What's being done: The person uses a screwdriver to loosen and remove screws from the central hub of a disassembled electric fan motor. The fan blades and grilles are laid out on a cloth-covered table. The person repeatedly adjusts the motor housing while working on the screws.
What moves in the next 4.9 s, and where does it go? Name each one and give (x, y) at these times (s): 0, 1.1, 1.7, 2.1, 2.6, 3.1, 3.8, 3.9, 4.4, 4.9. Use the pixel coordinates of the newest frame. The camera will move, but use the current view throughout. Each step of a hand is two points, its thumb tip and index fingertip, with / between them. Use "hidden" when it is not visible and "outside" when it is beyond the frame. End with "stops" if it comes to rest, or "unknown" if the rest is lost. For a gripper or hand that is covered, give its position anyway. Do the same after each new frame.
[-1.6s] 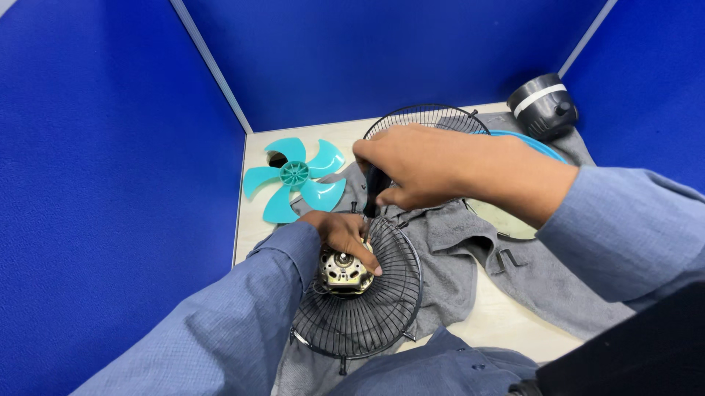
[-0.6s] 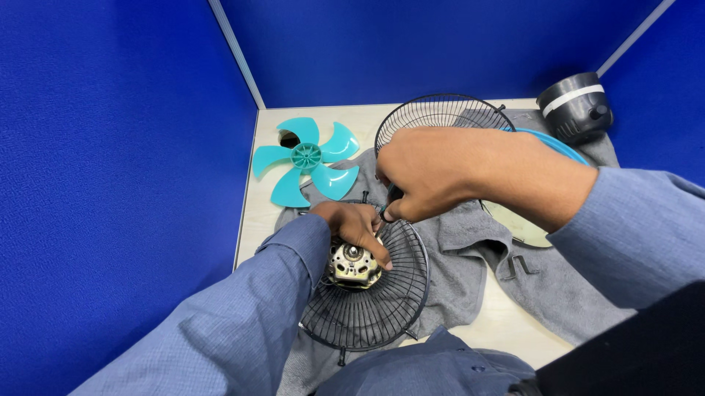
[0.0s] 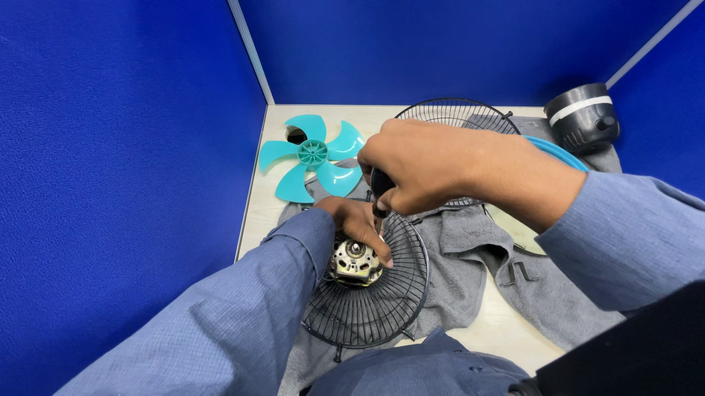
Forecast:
black-handled screwdriver: (381, 198) (385, 200) (385, 198) (385, 198) (450, 116) (441, 207) (452, 240) (456, 242) (459, 247) (456, 240)
metal fan motor: (357, 260) (357, 260) (358, 260) (356, 262) (355, 259) (361, 261) (377, 244) (379, 245) (377, 251) (387, 237)
black wire fan grille: (361, 276) (361, 276) (361, 276) (361, 276) (361, 276) (358, 274) (355, 256) (349, 254) (364, 261) (368, 258)
left hand: (385, 266)/(370, 258) (385, 268)/(368, 257) (386, 267)/(369, 256) (384, 267)/(370, 247) (386, 260)/(370, 246) (386, 260)/(354, 244) (368, 272)/(377, 219) (363, 270)/(382, 223) (357, 270)/(394, 240) (402, 263)/(377, 201)
right hand: (386, 206)/(368, 178) (404, 210)/(380, 184) (396, 204)/(374, 180) (383, 207)/(383, 182) (464, 115)/(463, 103) (435, 217)/(422, 216) (426, 267)/(433, 253) (428, 266)/(437, 256) (431, 263)/(436, 260) (432, 253)/(425, 248)

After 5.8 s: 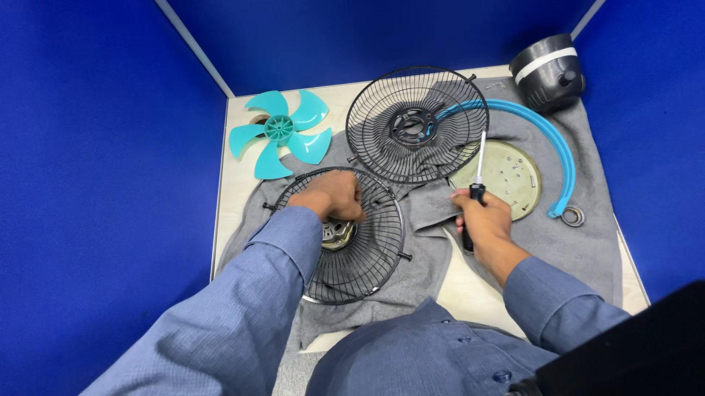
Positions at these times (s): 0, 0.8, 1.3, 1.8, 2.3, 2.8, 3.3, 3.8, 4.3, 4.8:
black-handled screwdriver: (477, 194) (520, 185) (532, 183) (539, 170) (530, 134) (380, 157) (351, 172) (357, 181) (367, 182) (420, 208)
metal fan motor: (336, 228) (331, 216) (330, 214) (324, 219) (326, 221) (327, 216) (332, 222) (331, 227) (337, 225) (326, 221)
left hand: (358, 220)/(353, 207) (354, 221)/(298, 186) (344, 239)/(329, 184) (344, 234)/(332, 192) (354, 215)/(316, 192) (347, 224)/(315, 191) (343, 233)/(326, 207) (339, 205)/(336, 205) (367, 225)/(333, 189) (334, 179)/(332, 187)
right hand: (454, 199)/(455, 199) (500, 198)/(513, 198) (516, 194)/(524, 195) (524, 181)/(528, 200) (505, 141)/(507, 147) (360, 167)/(362, 172) (342, 192)/(345, 193) (344, 195)/(341, 200) (354, 190)/(357, 197) (394, 209)/(401, 220)

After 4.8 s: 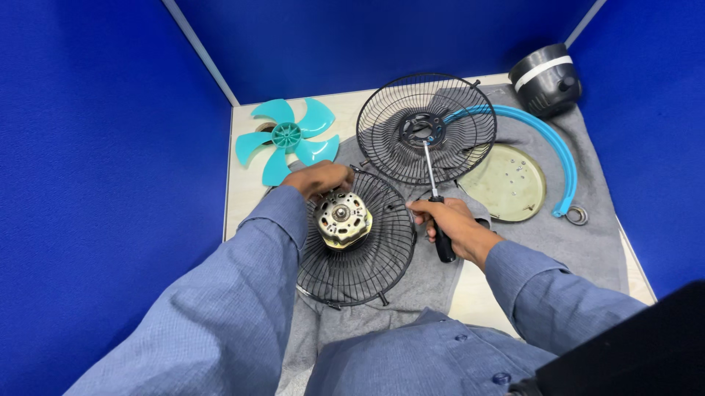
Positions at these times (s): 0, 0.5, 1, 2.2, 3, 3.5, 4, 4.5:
black-handled screwdriver: (437, 204) (522, 208) (543, 189) (440, 170) (375, 175) (369, 174) (371, 173) (378, 174)
left hand: (352, 178)/(348, 187) (343, 184)/(338, 184) (344, 190)/(338, 189) (352, 183)/(342, 184) (349, 193)/(341, 196) stops
right hand: (411, 206)/(419, 216) (495, 203)/(497, 205) (520, 194)/(528, 194) (416, 176)/(414, 176) (362, 198)/(360, 194) (361, 199)/(359, 193) (364, 198)/(359, 192) (368, 196)/(363, 194)

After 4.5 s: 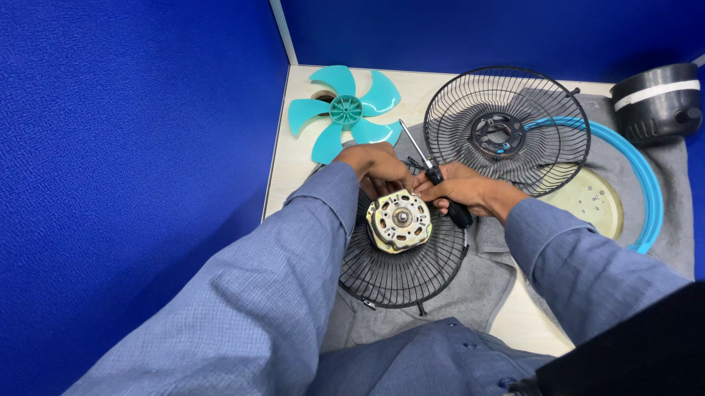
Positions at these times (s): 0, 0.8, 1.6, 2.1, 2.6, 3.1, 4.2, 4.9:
black-handled screwdriver: (434, 175) (436, 188) (439, 185) (435, 182) (433, 188) (438, 196) (423, 181) (529, 187)
metal fan motor: (400, 221) (402, 222) (399, 222) (397, 222) (396, 220) (395, 220) (385, 213) (384, 211)
left hand: (408, 191)/(396, 190) (404, 187)/(398, 188) (408, 190)/(403, 197) (407, 184)/(402, 195) (413, 183)/(400, 191) (409, 185)/(401, 198) (401, 175)/(403, 189) (393, 178)/(388, 189)
right hand: (418, 196)/(413, 192) (420, 200)/(412, 194) (417, 200)/(413, 188) (417, 194)/(416, 187) (415, 194)/(416, 195) (423, 202)/(421, 199) (397, 190)/(405, 187) (495, 166)/(516, 170)

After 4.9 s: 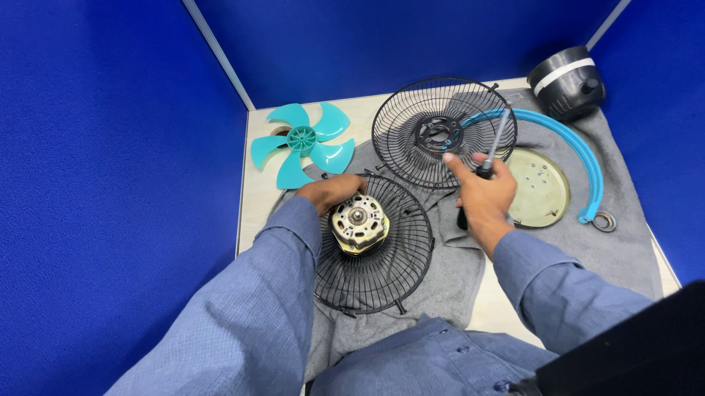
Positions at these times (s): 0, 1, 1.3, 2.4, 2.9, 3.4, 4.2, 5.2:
black-handled screwdriver: (485, 172) (491, 184) (439, 186) (418, 185) (404, 167) stops
left hand: (361, 191)/(360, 202) (374, 188)/(373, 200) (369, 185)/(366, 187) (373, 195)/(372, 204) stops
right hand: (448, 159)/(471, 159) (450, 174)/(484, 162) (418, 200)/(433, 177) (431, 187)/(423, 176) (409, 168)/(413, 138) (401, 163)/(407, 134) (397, 163)/(395, 132) (401, 168)/(397, 140)

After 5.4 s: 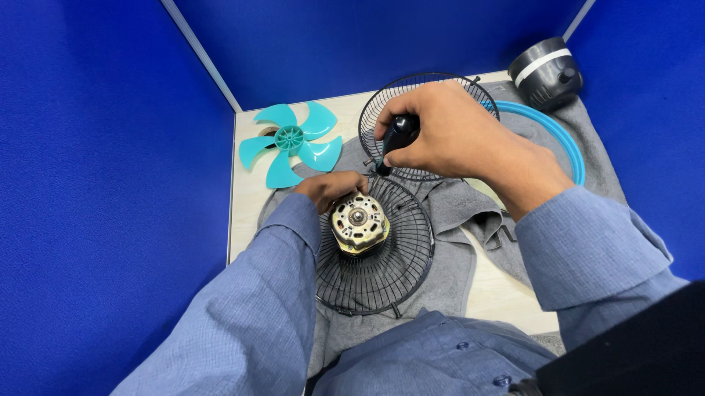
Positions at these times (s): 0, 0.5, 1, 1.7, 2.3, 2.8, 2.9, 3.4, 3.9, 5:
right hand: (388, 162)/(382, 133) (387, 162)/(379, 132) (386, 162)/(378, 132) (389, 158)/(383, 130) (385, 156)/(380, 129) (389, 160)/(383, 133) (388, 162)/(383, 136) (386, 162)/(382, 137) (389, 160)/(387, 133) (404, 168)/(392, 141)

